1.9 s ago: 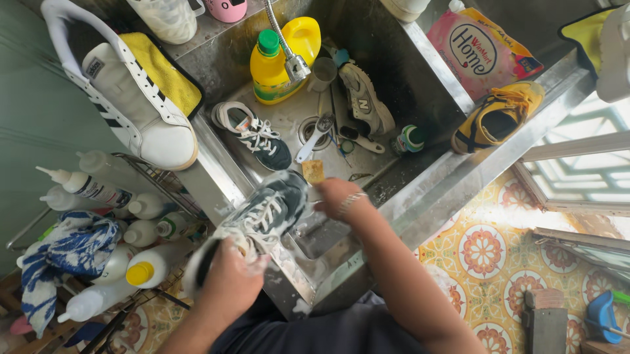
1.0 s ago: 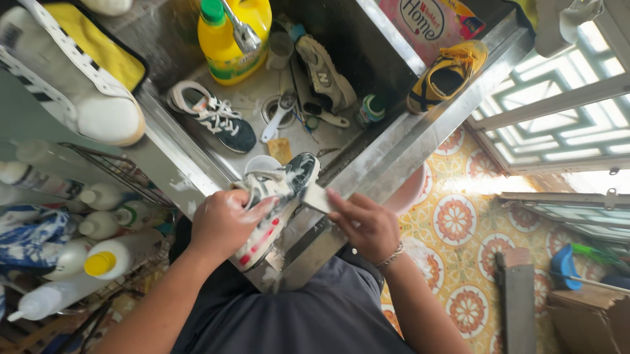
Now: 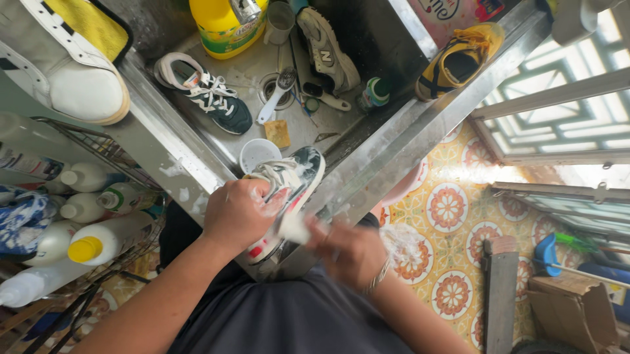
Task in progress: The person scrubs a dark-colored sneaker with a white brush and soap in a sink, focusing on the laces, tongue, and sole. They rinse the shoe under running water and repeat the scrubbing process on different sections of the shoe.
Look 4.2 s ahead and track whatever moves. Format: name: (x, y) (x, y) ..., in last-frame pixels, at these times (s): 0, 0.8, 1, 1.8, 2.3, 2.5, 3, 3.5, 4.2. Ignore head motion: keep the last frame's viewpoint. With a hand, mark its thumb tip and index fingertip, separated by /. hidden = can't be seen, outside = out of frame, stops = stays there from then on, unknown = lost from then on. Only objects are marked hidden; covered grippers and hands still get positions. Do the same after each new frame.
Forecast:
dark sneaker with white laces: (285, 195) (291, 206) (290, 204) (285, 182) (287, 182) (276, 186) (272, 166) (259, 148) (303, 156)
white scrub brush: (294, 228) (356, 168) (352, 171) (284, 239) (288, 234) (313, 199) (334, 195) (338, 189) (360, 181)
left hand: (288, 189)/(263, 208) (278, 215)/(239, 225) (276, 219)/(237, 228) (285, 182)/(262, 202) (279, 194)/(262, 204) (279, 242)/(285, 216) (324, 238)/(306, 204) (323, 221)/(301, 191) (343, 188)/(316, 154)
right hand: (336, 214)/(332, 203) (367, 196)/(360, 173) (365, 190)/(360, 171) (320, 242)/(302, 217) (315, 246)/(306, 219) (327, 222)/(324, 198) (340, 221)/(348, 195) (342, 220)/(354, 194) (360, 206)/(381, 184)

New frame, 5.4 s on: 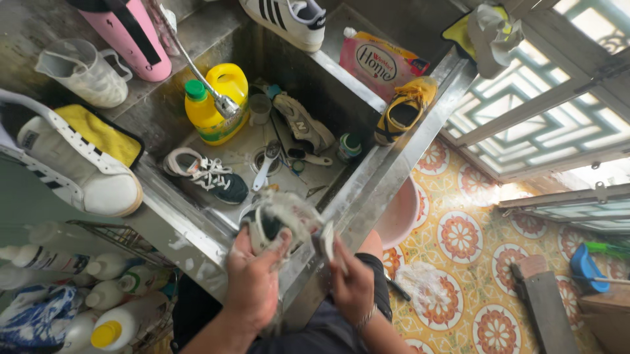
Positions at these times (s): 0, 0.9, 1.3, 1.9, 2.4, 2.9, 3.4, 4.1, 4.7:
dark sneaker with white laces: (281, 221) (287, 169) (282, 231) (278, 236) (281, 239) (266, 245) (239, 257) (169, 247) (244, 234)
white scrub brush: (327, 242) (358, 203) (303, 240) (298, 245) (290, 278) (320, 232) (284, 209) (291, 189) (298, 170)
left hand: (287, 235)/(278, 210) (286, 168)/(276, 166) (307, 194)/(300, 194) (305, 199)/(299, 196) (305, 198)/(297, 196) (293, 204)/(293, 204) (210, 290)/(221, 237) (167, 237)/(149, 203) (255, 226)/(253, 194)
right hand: (332, 258)/(339, 232) (363, 225)/(369, 197) (328, 249)/(316, 230) (320, 258)/(309, 237) (313, 293)/(301, 272) (312, 254)/(323, 217) (281, 257)/(281, 209) (264, 218)/(263, 215) (308, 202)/(302, 162)

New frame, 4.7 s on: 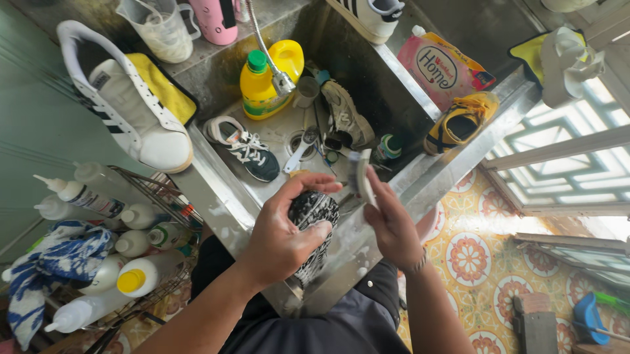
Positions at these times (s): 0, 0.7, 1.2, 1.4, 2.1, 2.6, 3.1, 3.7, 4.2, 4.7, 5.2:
dark sneaker with white laces: (312, 228) (326, 235) (323, 232) (323, 218) (311, 238) (271, 271) (268, 276) (263, 285) (256, 287) stops
white scrub brush: (360, 175) (344, 212) (336, 220) (322, 236) (332, 218) (317, 256) (308, 280) (331, 249) (326, 250) (338, 238) (327, 258)
left hand: (325, 223)/(328, 191) (315, 189)/(340, 184) (308, 184)/(336, 187) (307, 181)/(332, 187) (282, 206)/(303, 198) (262, 279)/(241, 254) (249, 286)/(221, 271) (240, 298)/(203, 285) (231, 306)/(194, 292) (228, 312)/(188, 303) (223, 300)/(185, 297)
right hand: (362, 208)/(367, 168) (357, 235)/(357, 206) (348, 239)/(349, 210) (342, 242)/(340, 218) (335, 248)/(339, 217) (325, 288)/(321, 254) (330, 303)/(320, 272) (335, 281)/(334, 252) (331, 278)/(331, 251) (340, 261)/(339, 239) (338, 287)/(336, 257)

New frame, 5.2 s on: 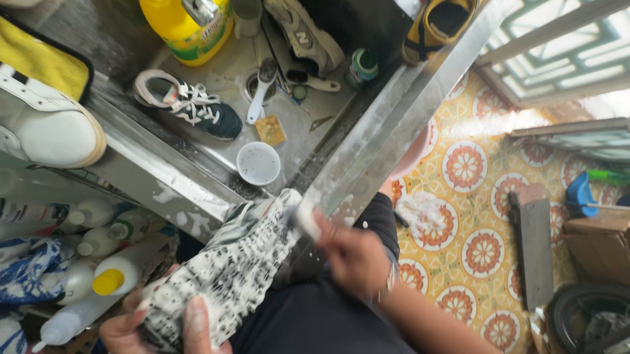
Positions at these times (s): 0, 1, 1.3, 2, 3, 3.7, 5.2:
dark sneaker with white laces: (224, 273) (215, 268) (221, 267) (234, 268) (242, 271) (281, 101) (259, 101)
white scrub brush: (305, 219) (303, 230) (312, 205) (273, 251) (323, 198) (330, 59) (279, 43)
left hand: (191, 298)/(144, 308) (193, 319)/(182, 287) (194, 301)/(159, 288) (215, 295)/(160, 305) (236, 292)/(193, 287) outside (223, 57)/(241, 62)
right hand: (324, 246)/(314, 216) (323, 253)/(315, 222) (323, 237)/(315, 215) (309, 264)/(292, 248) (339, 227)/(335, 200) (300, 92)/(292, 78) (262, 62)/(257, 68)

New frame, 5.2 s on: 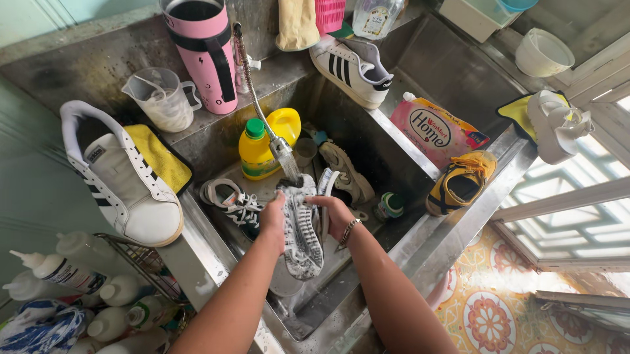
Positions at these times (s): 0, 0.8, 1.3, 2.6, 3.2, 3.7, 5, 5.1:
dark sneaker with white laces: (300, 226) (298, 208) (300, 197) (326, 160) (335, 158) (334, 156) (315, 177) (319, 171)
white scrub brush: (326, 187) (327, 174) (331, 167) (371, 161) (378, 157) (379, 153) (356, 156) (367, 151)
left hand: (281, 190)/(292, 193) (283, 170)/(294, 171) (284, 162)/(294, 161) (295, 170)/(303, 170) (301, 160)/(314, 163) (303, 154)/(316, 160) (306, 203)/(293, 189) (312, 198)/(299, 189)
right hand: (310, 199)/(305, 202) (310, 182)/(309, 185) (313, 174)/(310, 176) (346, 153)/(354, 162) (361, 148)/(359, 155) (361, 147)/(358, 155) (339, 151)/(324, 155) (350, 148)/(335, 149)

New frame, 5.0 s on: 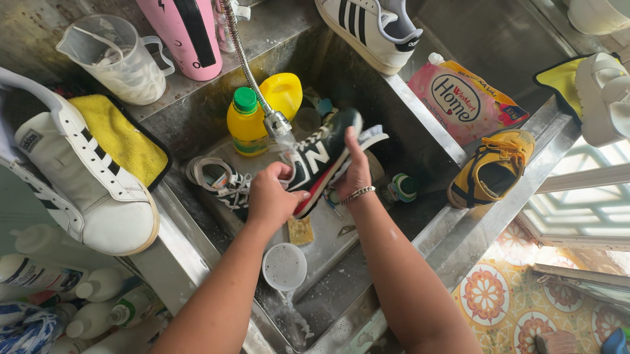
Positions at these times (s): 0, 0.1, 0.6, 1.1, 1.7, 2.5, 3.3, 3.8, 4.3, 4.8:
dark sneaker with white laces: (320, 162) (325, 156) (329, 198) (286, 338) outside outside outside outside stops
white scrub brush: (370, 138) (385, 133) (405, 194) (367, 266) (387, 313) outside outside outside outside outside
left hand: (309, 194)/(293, 176) (316, 189)/(301, 177) (300, 205)/(297, 199) outside outside outside outside outside stops
right hand: (351, 131)/(331, 134) (365, 128)/(345, 127) (365, 214)/(374, 177) (329, 283)/(319, 257) (329, 342)/(334, 337) outside outside outside outside outside

